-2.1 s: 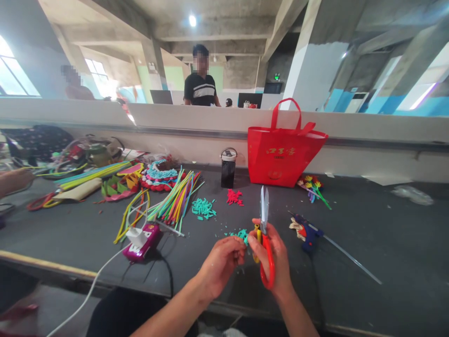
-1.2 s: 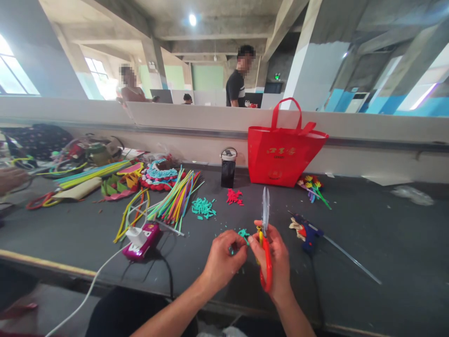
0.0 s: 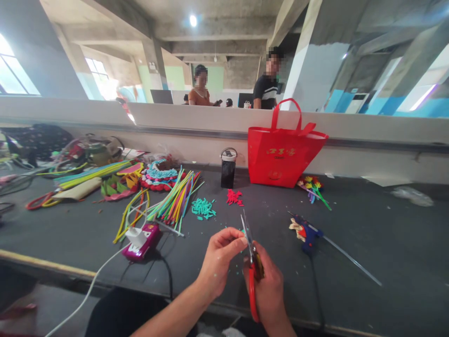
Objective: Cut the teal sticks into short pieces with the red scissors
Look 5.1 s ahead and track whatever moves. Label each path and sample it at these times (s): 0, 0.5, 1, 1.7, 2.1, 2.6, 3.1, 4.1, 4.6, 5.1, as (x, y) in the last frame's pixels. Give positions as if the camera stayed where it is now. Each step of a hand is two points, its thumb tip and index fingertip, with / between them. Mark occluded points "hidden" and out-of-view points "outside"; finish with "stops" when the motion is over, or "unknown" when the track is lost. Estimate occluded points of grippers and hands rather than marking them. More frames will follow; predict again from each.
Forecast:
red and yellow scissors: (252, 261) (253, 259) (252, 261) (249, 264) (257, 262) (253, 269) (254, 269) (252, 268) (249, 267) (270, 253)
short teal stick piece: (243, 233) (249, 236) (246, 233) (235, 229) (241, 226) (241, 236) (244, 241) (247, 243) (245, 241) (247, 246)
left hand: (248, 240)/(246, 241) (250, 243)/(250, 245) (247, 238)/(247, 241) (237, 232)/(237, 234) (245, 232)/(243, 235) (245, 240)/(243, 244) (246, 243)/(244, 246) (250, 247)/(246, 250) (248, 246)/(245, 250) (244, 248)/(243, 252)
right hand: (249, 261)/(250, 244) (249, 259)/(249, 241) (247, 261)/(246, 238) (243, 269)/(249, 244) (253, 275)/(258, 252) (248, 279)/(255, 251) (248, 281)/(255, 251) (243, 276)/(249, 250) (243, 277)/(242, 250) (257, 255)/(260, 240)

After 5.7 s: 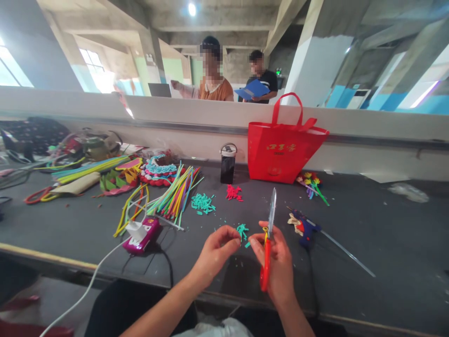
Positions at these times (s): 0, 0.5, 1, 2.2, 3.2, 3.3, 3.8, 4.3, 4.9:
red and yellow scissors: (268, 240) (261, 242) (235, 251) (243, 255) (253, 246) (254, 248) (250, 256) (227, 276) (224, 278)
short teal stick piece: (248, 244) (233, 223) (225, 222) (226, 221) hidden hidden hidden (209, 243) (213, 252)
left hand: (242, 241)/(242, 242) (233, 227)/(233, 233) (226, 226)/(227, 230) (227, 226)/(226, 232) (227, 256)/(229, 260) (225, 255)/(225, 260) (225, 268)/(225, 275) (208, 250)/(206, 254) (216, 253)/(213, 258)
right hand: (252, 238)/(260, 226) (250, 241)/(252, 227) (229, 250)/(234, 232) (236, 253)/(243, 236) (232, 245)/(239, 230) (233, 250)/(238, 232) (228, 260)/(232, 240) (219, 274)/(226, 252) (219, 277)/(226, 256)

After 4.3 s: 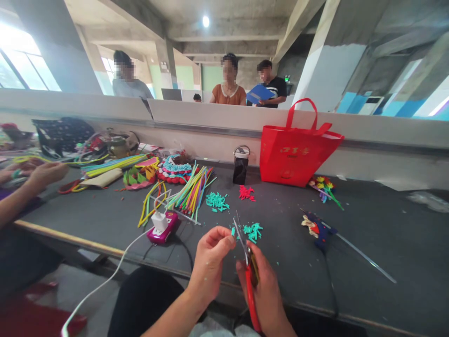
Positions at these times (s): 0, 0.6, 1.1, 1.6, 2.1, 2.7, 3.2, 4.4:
red and yellow scissors: (248, 265) (246, 265) (247, 264) (250, 263) (262, 257) (258, 256) (264, 253) (261, 250)
short teal stick piece: (234, 231) (238, 239) (239, 239) (245, 239) (243, 230) hidden hidden hidden
left hand: (234, 237)/(231, 241) (241, 240)/(237, 245) (243, 242)/(240, 245) (248, 243)/(245, 246) (244, 232)/(240, 237) (240, 228)/(241, 237) stops
right hand: (241, 263)/(246, 243) (242, 265)/(247, 247) (243, 263)/(247, 246) (247, 260)/(248, 243) (258, 255)/(262, 240) (260, 261)/(262, 242) (260, 255)/(264, 239) (261, 252)/(263, 242)

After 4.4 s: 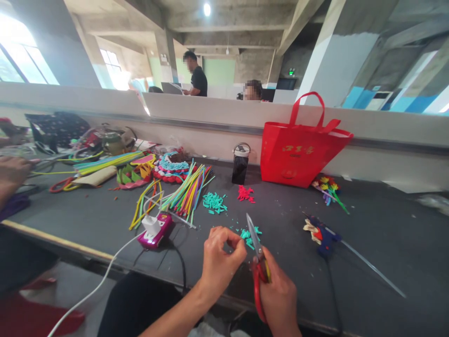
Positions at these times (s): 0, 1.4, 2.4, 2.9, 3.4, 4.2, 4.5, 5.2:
red and yellow scissors: (259, 259) (315, 274) (324, 277) (326, 277) (328, 278) (325, 274) (295, 265) (258, 263)
left hand: (236, 241)/(238, 250) (233, 209)/(236, 212) (235, 228)/(238, 233) (244, 220)/(247, 223) (266, 233)/(266, 246) (255, 257)/(254, 258) (246, 233)/(249, 237) (251, 241)/(248, 241)
right hand: (259, 262)/(262, 249) (301, 269)/(301, 254) (311, 272)/(307, 258) (313, 272)/(308, 256) (314, 272)/(310, 257) (311, 270)/(307, 256) (284, 264)/(285, 250) (258, 266)/(259, 245)

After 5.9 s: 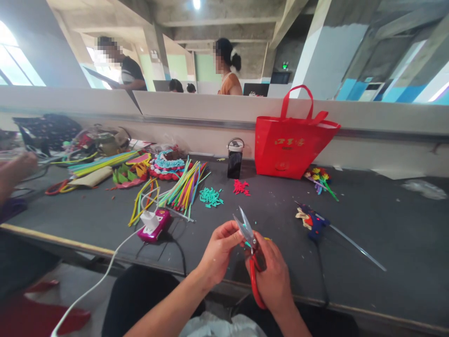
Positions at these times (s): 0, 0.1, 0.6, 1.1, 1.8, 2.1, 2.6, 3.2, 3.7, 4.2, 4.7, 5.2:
red and yellow scissors: (253, 251) (253, 251) (254, 252) (265, 233) (261, 229) (261, 248) (264, 262) (250, 258) (250, 256) (251, 255) (257, 249) (261, 230)
short teal stick piece: (243, 230) (243, 228) (244, 229) (246, 234) (243, 234) (231, 221) (229, 218) (240, 223) (243, 222) (244, 225) (242, 225) (243, 232)
left hand: (247, 233)/(245, 234) (247, 233)/(246, 234) (246, 230)/(244, 235) (246, 239)/(246, 244) (243, 240)/(243, 246) (230, 228)/(230, 232) (230, 223)/(229, 228) (242, 229)/(240, 236) (245, 229)/(243, 235) (246, 229)/(243, 235) (243, 230)/(242, 235) (244, 241)/(245, 246)
right hand: (252, 254)/(253, 233) (252, 255)/(253, 233) (253, 253)/(253, 234) (252, 235)/(253, 218) (247, 229)/(251, 216) (253, 248)/(259, 234) (256, 266)/(260, 245) (243, 262)/(250, 236) (242, 261)/(249, 237) (243, 260)/(249, 237) (248, 249)/(250, 239) (248, 234)/(255, 223)

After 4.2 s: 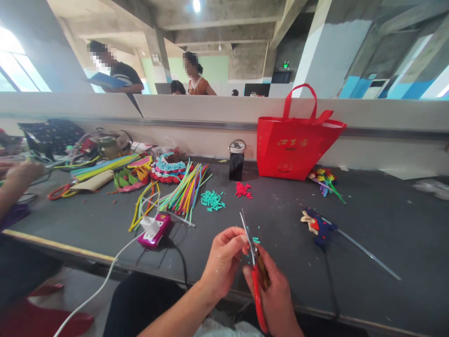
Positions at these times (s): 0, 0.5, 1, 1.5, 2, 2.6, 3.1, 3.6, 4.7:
red and yellow scissors: (255, 264) (262, 257) (266, 237) (266, 236) (254, 261) (251, 262) (252, 264) (255, 264) (261, 263)
short teal stick piece: (247, 233) (245, 232) (247, 239) (248, 246) (239, 227) (245, 229) (246, 233) (248, 236) (248, 230)
left hand: (250, 237)/(247, 243) (246, 238)/(245, 243) (248, 249)/(249, 254) (247, 245)/(249, 251) (238, 232)/(237, 241) (244, 236)/(245, 243) (247, 237)/(247, 244) (248, 239)/(248, 245) (248, 235)/(248, 243)
right hand: (247, 268)/(253, 244) (252, 257)/(254, 246) (252, 241)/(259, 229) (253, 239)/(259, 226) (245, 260)/(247, 243) (246, 264)/(250, 243) (248, 266)/(251, 246) (254, 268)/(250, 244) (256, 262)/(255, 241)

